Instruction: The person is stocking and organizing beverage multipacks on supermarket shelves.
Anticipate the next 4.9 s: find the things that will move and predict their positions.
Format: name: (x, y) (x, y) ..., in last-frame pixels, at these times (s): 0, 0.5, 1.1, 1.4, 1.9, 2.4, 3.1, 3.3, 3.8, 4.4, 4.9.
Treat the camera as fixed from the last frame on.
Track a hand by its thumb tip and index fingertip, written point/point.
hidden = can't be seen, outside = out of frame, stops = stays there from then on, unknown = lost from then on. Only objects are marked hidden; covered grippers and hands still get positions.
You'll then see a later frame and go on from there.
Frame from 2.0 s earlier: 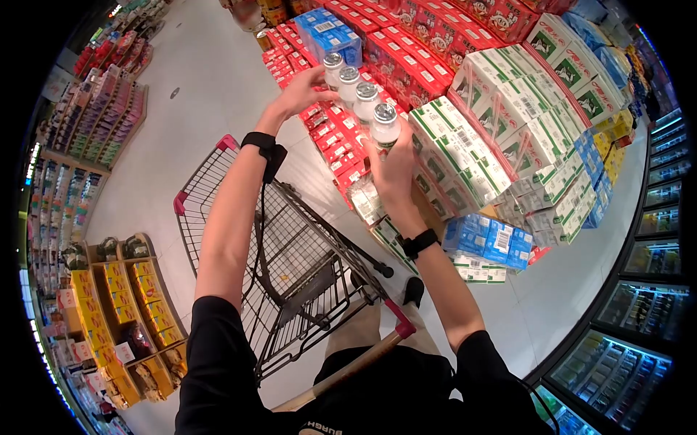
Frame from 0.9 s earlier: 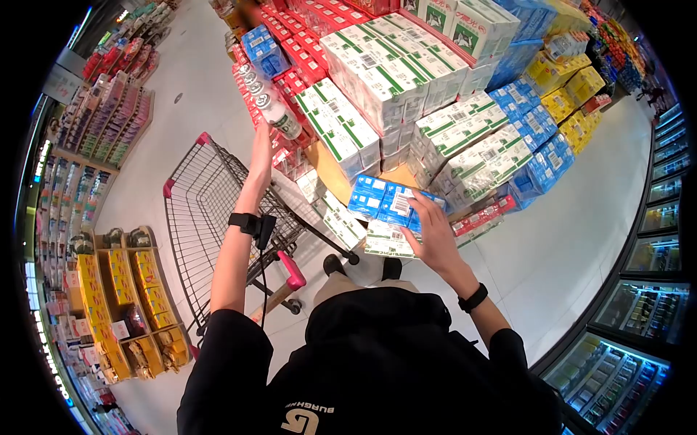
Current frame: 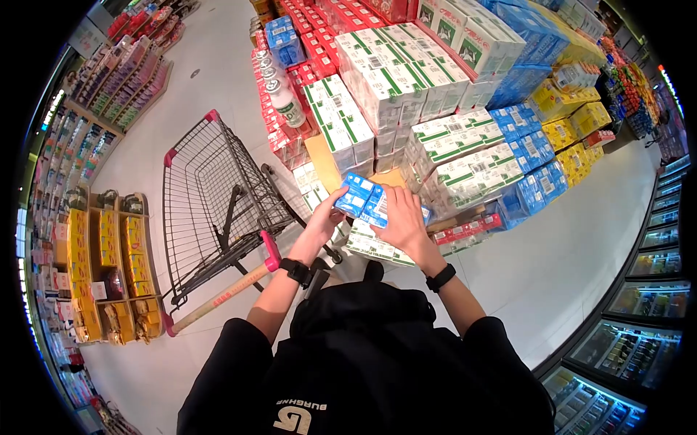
blue Vitasoy carton multipack: (379, 206) (373, 214) (377, 216) (372, 221) (359, 268) (360, 281) (369, 294) (382, 293) (424, 284) (452, 290) (460, 281)
left hand: (344, 190)/(347, 194) (335, 204)/(342, 208) (334, 205)/(344, 207) (322, 206)/(341, 208) (291, 267)/(312, 276) (317, 369)/(294, 368) (322, 335)/(317, 314) (325, 322)/(350, 300) (404, 332)/(389, 296) (453, 366)/(414, 316) (468, 361)/(444, 325)
right hand: (375, 225)/(384, 186) (398, 241)/(401, 202) (391, 246)/(411, 210) (389, 257)/(408, 217) (386, 249)/(381, 244) (363, 283)/(341, 285) (412, 290)/(392, 285) (442, 298)/(433, 271) (488, 314)/(480, 234) (499, 289)/(539, 243) (496, 276)/(530, 217)

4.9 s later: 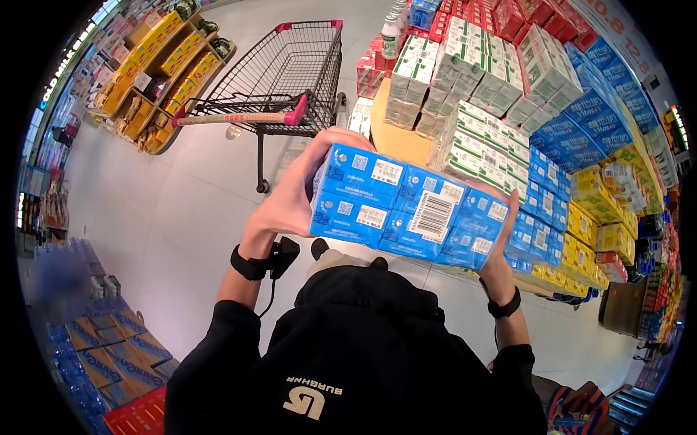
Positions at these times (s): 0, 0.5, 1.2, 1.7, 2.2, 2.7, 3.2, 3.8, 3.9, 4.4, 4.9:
blue Vitasoy carton multipack: (409, 209) (404, 194) (405, 196) (405, 194) (390, 215) (405, 209) (410, 212) (390, 193) (390, 193) (402, 199) (390, 211)
left hand: (357, 232)/(365, 151) (364, 210)/(366, 161) (354, 166)/(368, 191) (337, 162)/(362, 173) (347, 198)/(390, 208) (382, 226)/(382, 174) (367, 167)/(389, 171) (359, 177)/(350, 168) (367, 195)/(346, 179) (381, 223)/(356, 192) (338, 181)/(360, 191)
right hand: (442, 233)/(503, 181) (442, 224)/(480, 154) (454, 182)/(437, 187) (460, 193)/(440, 190) (439, 190)/(437, 171) (424, 208)/(417, 197) (444, 193)/(416, 190) (442, 209)/(416, 202) (444, 208)/(417, 201) (462, 201)/(431, 188) (453, 182)/(428, 182)

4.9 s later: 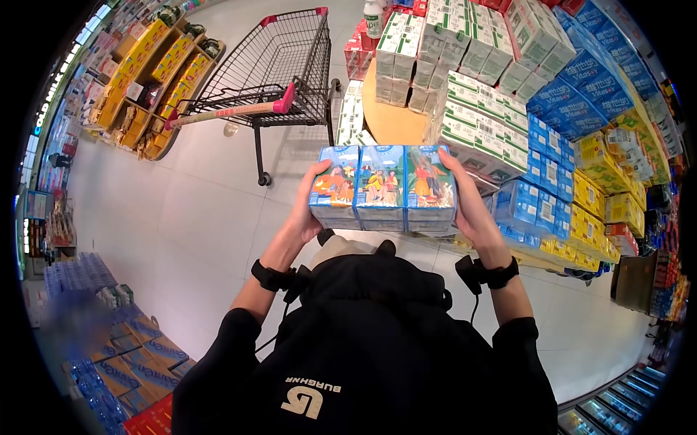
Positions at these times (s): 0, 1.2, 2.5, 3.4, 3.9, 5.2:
blue Vitasoy carton multipack: (382, 187) (312, 237) (554, 223) (567, 220) (554, 236) (594, 192)
left hand: (324, 161)/(351, 170) (281, 275)/(279, 201) (534, 201)/(518, 217) (548, 208)/(517, 184) (500, 214)/(516, 202) (577, 192)/(555, 163)
right hand: (444, 151)/(421, 155) (344, 284)/(385, 198) (593, 218)/(567, 209) (597, 227)/(585, 190) (601, 223)/(578, 168) (617, 213)/(620, 177)

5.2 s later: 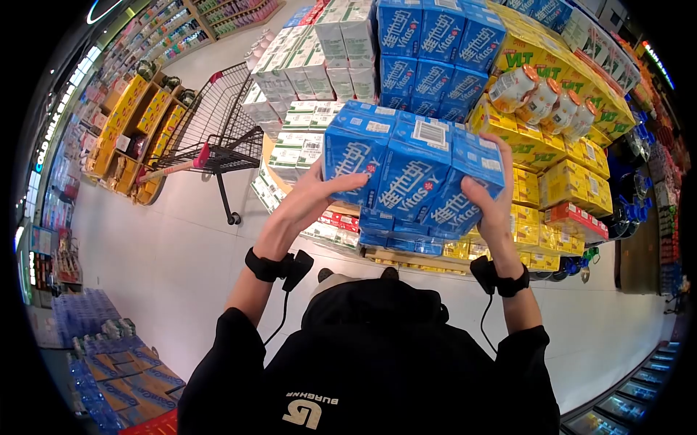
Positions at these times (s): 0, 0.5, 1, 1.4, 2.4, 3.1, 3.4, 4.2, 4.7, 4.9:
blue Vitasoy carton multipack: (414, 169) (445, 175) (451, 179) (446, 177) (425, 108) (426, 108) (429, 107) (431, 111) (432, 106) (423, 113)
left hand: (363, 179)/(361, 154) (418, 202)/(402, 144) (417, 203)/(413, 142) (414, 199)/(431, 142) (396, 119)/(408, 75) (395, 120)/(408, 79) (394, 120)/(407, 75) (389, 141)/(411, 89) (390, 136)/(407, 90) (398, 142)/(402, 89)
right hand: (459, 184)/(482, 133) (478, 209)/(494, 140) (483, 218)/(488, 154) (463, 208)/(462, 150) (446, 126)/(441, 81) (445, 131)/(439, 79) (456, 132)/(446, 82) (429, 137)/(419, 94) (425, 145)/(414, 96) (416, 148)/(415, 94)

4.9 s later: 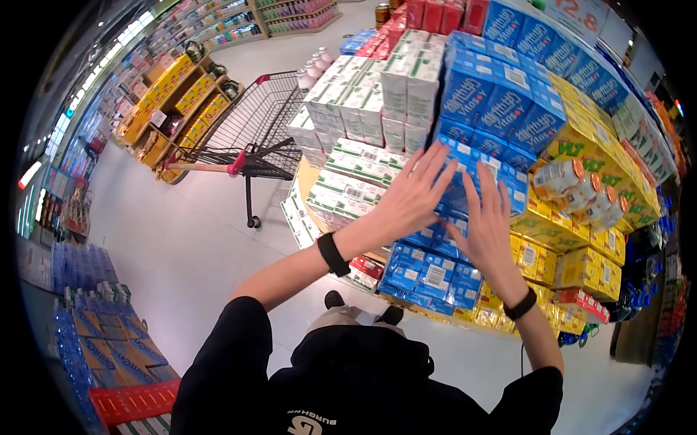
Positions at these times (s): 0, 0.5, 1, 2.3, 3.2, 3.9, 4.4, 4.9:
wire shopping cart with pink corners: (253, 130) (253, 130) (253, 130) (260, 126) (286, 83) (306, 68) (315, 60) (323, 56)
left hand: (438, 213)/(455, 164) (292, 317)/(287, 306) (224, 305)/(221, 298) (210, 152)/(212, 143) (243, 86)/(244, 87) (273, 61)/(270, 64) (292, 43)/(292, 43) (354, 39)/(373, 32)
right hand: (454, 223)/(467, 175) (302, 311)/(299, 295) (221, 299)/(218, 291) (218, 154)/(229, 150) (249, 87)/(256, 87) (281, 60)/(287, 58) (290, 53)/(295, 50) (333, 43)/(337, 39)

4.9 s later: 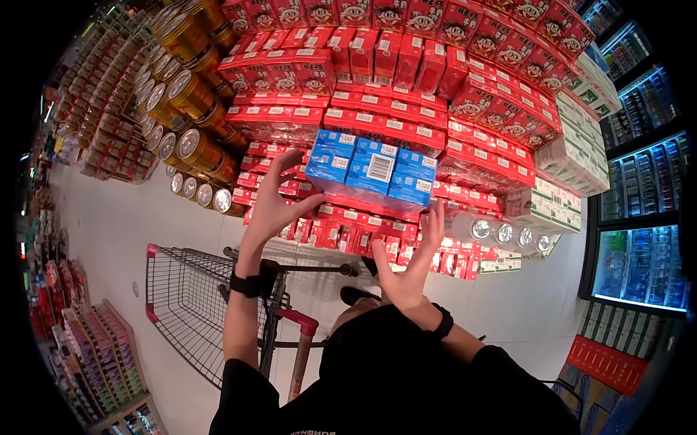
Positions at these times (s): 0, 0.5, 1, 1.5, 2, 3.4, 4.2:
blue Vitasoy carton multipack: (370, 172) (370, 172) (368, 189) (342, 257) (308, 299) (343, 332) (301, 337)
left hand: (320, 198)/(300, 150) (337, 193)/(328, 144) (328, 189)/(319, 153) (273, 270)/(262, 265) (284, 353)/(240, 302) (305, 395)/(290, 373) (273, 387)/(258, 347)
right hand: (379, 240)/(432, 210) (380, 205)/(427, 170) (393, 203)/(433, 168) (424, 232)/(422, 194) (361, 317)/(359, 269) (358, 278)/(324, 285) (350, 284)/(325, 284)

